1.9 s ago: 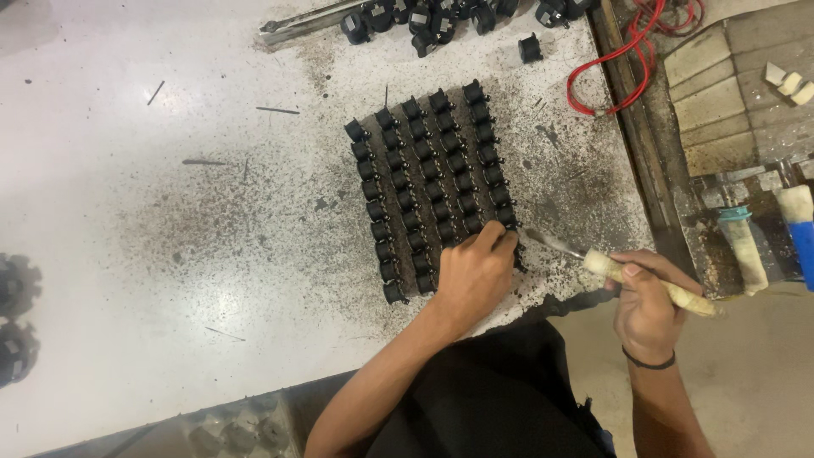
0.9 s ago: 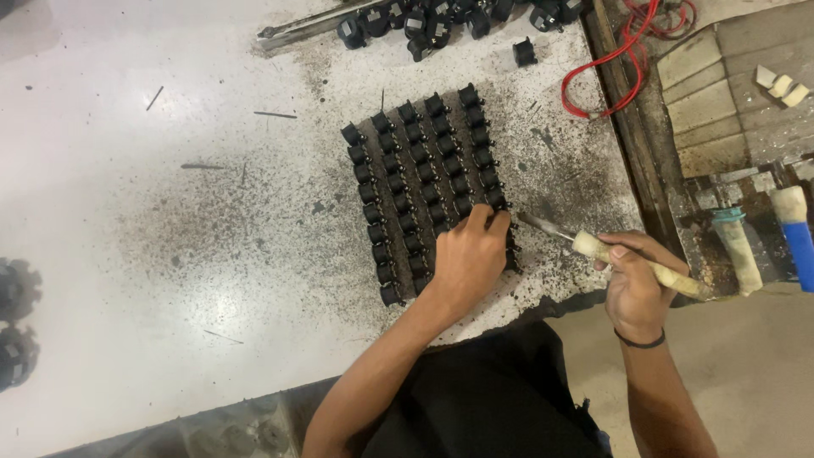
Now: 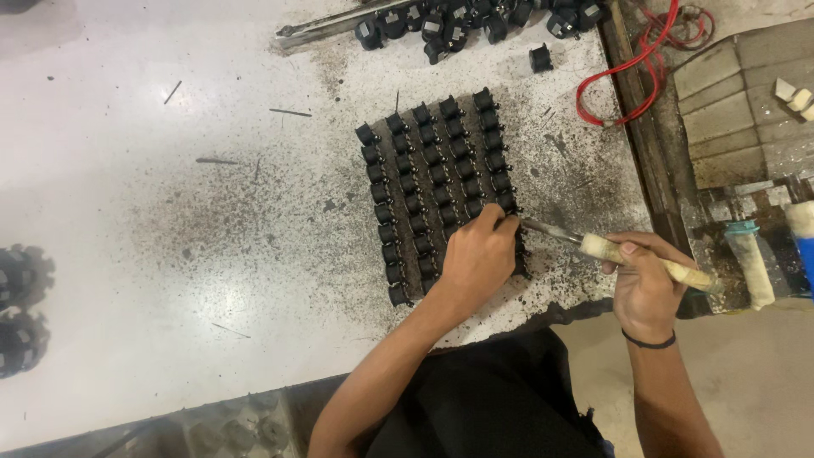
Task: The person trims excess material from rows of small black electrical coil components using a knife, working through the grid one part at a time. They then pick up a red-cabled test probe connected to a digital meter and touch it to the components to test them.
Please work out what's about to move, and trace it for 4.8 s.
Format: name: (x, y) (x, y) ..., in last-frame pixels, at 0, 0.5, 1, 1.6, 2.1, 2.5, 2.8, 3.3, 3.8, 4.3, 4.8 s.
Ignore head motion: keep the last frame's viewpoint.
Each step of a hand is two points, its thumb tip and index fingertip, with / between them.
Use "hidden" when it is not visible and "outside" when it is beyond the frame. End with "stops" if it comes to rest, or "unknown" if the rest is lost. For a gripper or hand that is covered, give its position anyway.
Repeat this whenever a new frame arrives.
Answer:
cream-handled soldering iron (knife-like tool): (617, 253) (620, 253) (636, 245) (608, 235) (612, 223) (608, 227) (608, 227) (617, 221) (599, 214) stops
thin solder wire: hidden hidden hidden hidden hidden hidden hidden (410, 340) (412, 321) stops
left hand: (507, 234)/(515, 219) (504, 236)/(513, 224) (490, 246)/(511, 231) (494, 215)/(504, 201) (501, 220)/(502, 212) (494, 214)/(503, 205) (496, 213)/(503, 204) (501, 177)/(517, 169) (491, 190)/(501, 178) (492, 193)/(497, 185) (492, 186)/(499, 179)
right hand: (631, 247)/(616, 243) (637, 249)/(620, 244) (650, 244)/(636, 236) (618, 231)/(605, 225) (626, 217)/(613, 210) (620, 221)/(611, 214) (618, 220)/(608, 213) (630, 216)/(618, 207) (609, 207)/(601, 200) stops

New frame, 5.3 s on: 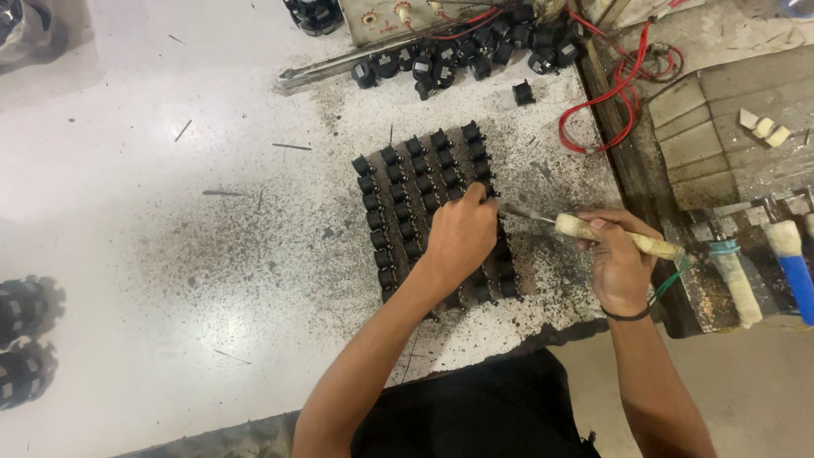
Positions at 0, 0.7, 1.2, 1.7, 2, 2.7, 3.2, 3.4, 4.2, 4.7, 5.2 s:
cream-handled soldering iron (knife-like tool): (590, 232) (591, 233) (592, 219) (582, 216) (584, 215) (585, 219) (584, 221) (583, 222) (585, 198) (573, 198) (573, 200)
thin solder wire: (413, 343) (418, 343) (408, 346) (410, 342) (413, 319) (412, 336) (417, 326) (419, 321) (405, 342) (407, 322) (406, 323)
left hand: (489, 216)/(490, 213) (486, 214)/(490, 203) (479, 175)/(488, 162) (478, 201)/(485, 188) (478, 195)/(485, 190) (482, 196)/(491, 190) (484, 203)/(487, 197) (479, 200)/(487, 195) (472, 181)/(488, 160) (471, 185)/(480, 174) (473, 178)/(478, 178)
right hand: (600, 223)/(591, 219) (598, 226)/(587, 220) (601, 215)/(589, 206) (592, 210)/(584, 203) (594, 206)/(584, 202) (595, 211)/(585, 206) (594, 214)/(584, 208) (592, 215)/(583, 209) (599, 193)/(585, 187) (583, 194)/(576, 187) (582, 192)/(573, 188)

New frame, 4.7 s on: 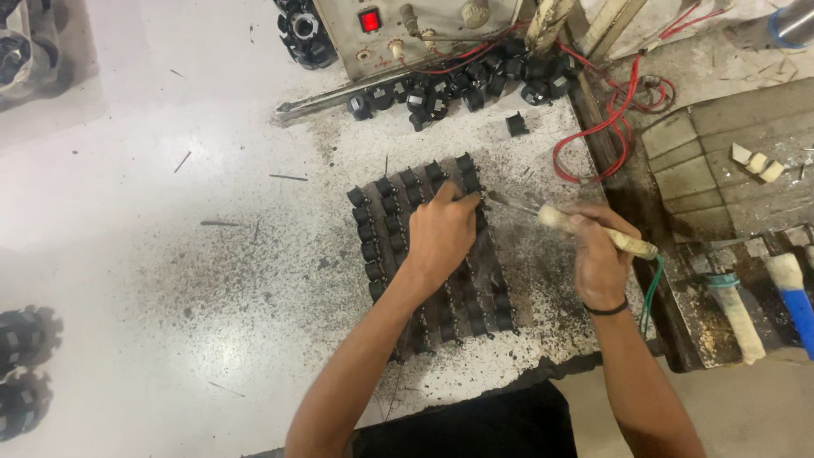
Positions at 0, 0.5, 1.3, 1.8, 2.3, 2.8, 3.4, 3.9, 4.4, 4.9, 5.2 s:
cream-handled soldering iron (knife-like tool): (571, 224) (570, 226) (575, 224) (567, 199) (565, 196) (566, 196) (568, 197) (559, 178) (556, 177) stops
thin solder wire: (404, 350) (404, 350) (411, 321) (409, 311) (414, 305) (413, 307) (415, 309) (404, 286) (411, 290) stops
left hand: (468, 211)/(477, 200) (470, 203)/(475, 204) (475, 199)/(473, 199) (462, 177)/(474, 161) (468, 181)/(470, 183) (466, 187)/(468, 187) (469, 180)/(469, 176) (450, 108)/(464, 95) (460, 166)/(466, 160) (459, 165)/(459, 168) (460, 169)/(460, 171)
right hand: (581, 220)/(574, 212) (579, 218)/(570, 214) (586, 216)/(579, 209) (575, 193)/(568, 189) (573, 185)/(568, 182) (574, 186)/(566, 182) (574, 187)/(564, 181) (562, 169)/(556, 162) (560, 168)/(553, 163) stops

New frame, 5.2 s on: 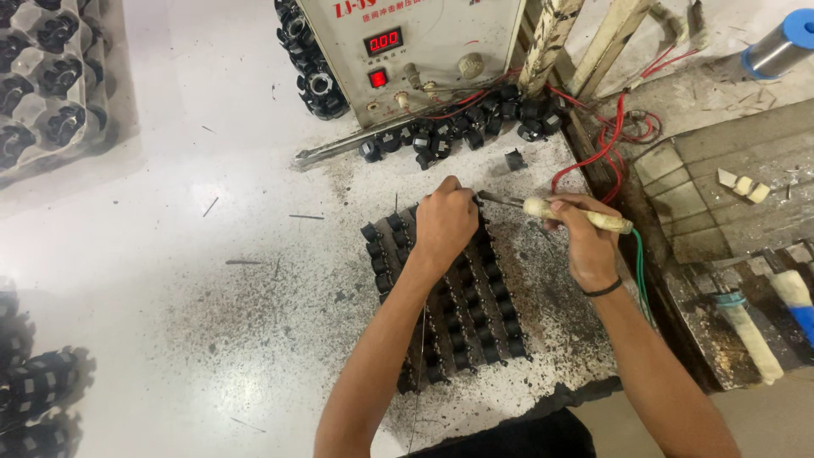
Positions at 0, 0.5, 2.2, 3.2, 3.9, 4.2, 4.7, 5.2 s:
cream-handled soldering iron (knife-like tool): (556, 211) (555, 211) (768, 301) stops
test probe with red cable: (680, 25) (680, 25) (680, 25) (704, 44) outside (695, 177) (599, 291) (602, 299)
thin solder wire: (424, 324) (424, 323) hidden hidden hidden hidden (247, 419) (247, 419)
right hand: (559, 200)/(551, 195) (557, 199)/(547, 194) (802, 103)/(784, 99) (649, 70)/(643, 44) outside (742, 174)/(703, 164) (609, 303)/(587, 258) (617, 298)/(612, 270)

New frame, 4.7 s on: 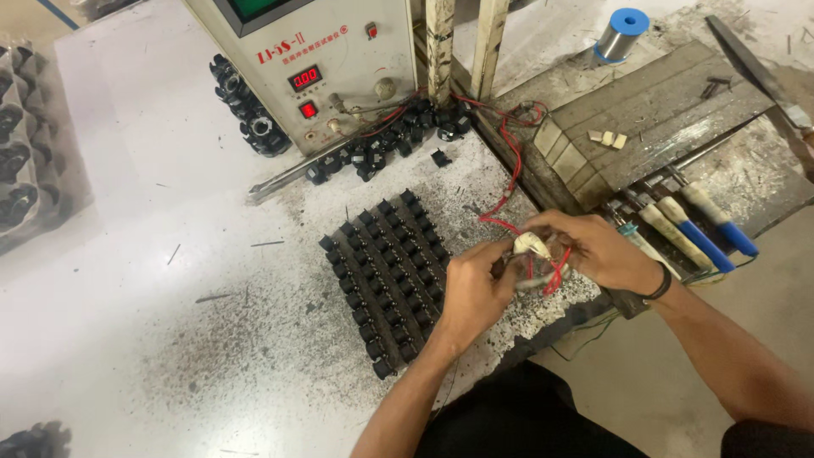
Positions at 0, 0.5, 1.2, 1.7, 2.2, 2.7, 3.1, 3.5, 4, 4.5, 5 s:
test probe with red cable: (529, 244) (534, 251) (558, 267) (553, 277) (542, 291) (522, 286) (522, 286) (524, 281) (515, 268) (502, 253) (504, 251)
left hand: (517, 264)/(517, 245) (519, 267)/(526, 244) (381, 350)/(382, 338) (507, 339)/(504, 334) (294, 425)/(293, 418) (288, 428)/(286, 421) (296, 423)/(293, 417) (295, 424)/(291, 417) (296, 424)/(292, 416) (303, 423)/(294, 439) (306, 424)/(300, 427)
right hand: (550, 262)/(522, 227) (555, 256)/(545, 234) (574, 264)/(550, 245) (553, 286)/(535, 272) (534, 299)/(520, 284) (513, 296)/(509, 291) (515, 295)/(511, 292) (518, 289)/(514, 286) (508, 276)/(503, 273) (499, 259)/(495, 257) (497, 259)/(494, 258)

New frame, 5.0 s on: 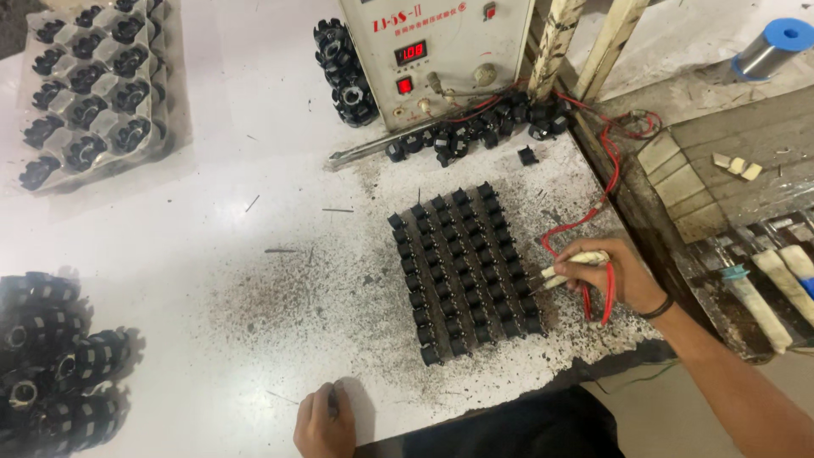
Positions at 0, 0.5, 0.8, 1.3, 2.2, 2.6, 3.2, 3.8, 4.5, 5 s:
test probe with red cable: (570, 265) (573, 250) (567, 249) (560, 233) (547, 219) (542, 200) (535, 183) (529, 169) (500, 172) (509, 183)
right hand: (559, 272)/(555, 269) (562, 256)/(558, 250) (557, 255)/(554, 250) (549, 238)/(545, 235) (537, 221)/(534, 219) (529, 200)/(529, 199) (521, 186)/(520, 183) (513, 168)/(513, 166) (480, 172)/(479, 172) (491, 184)/(492, 182)

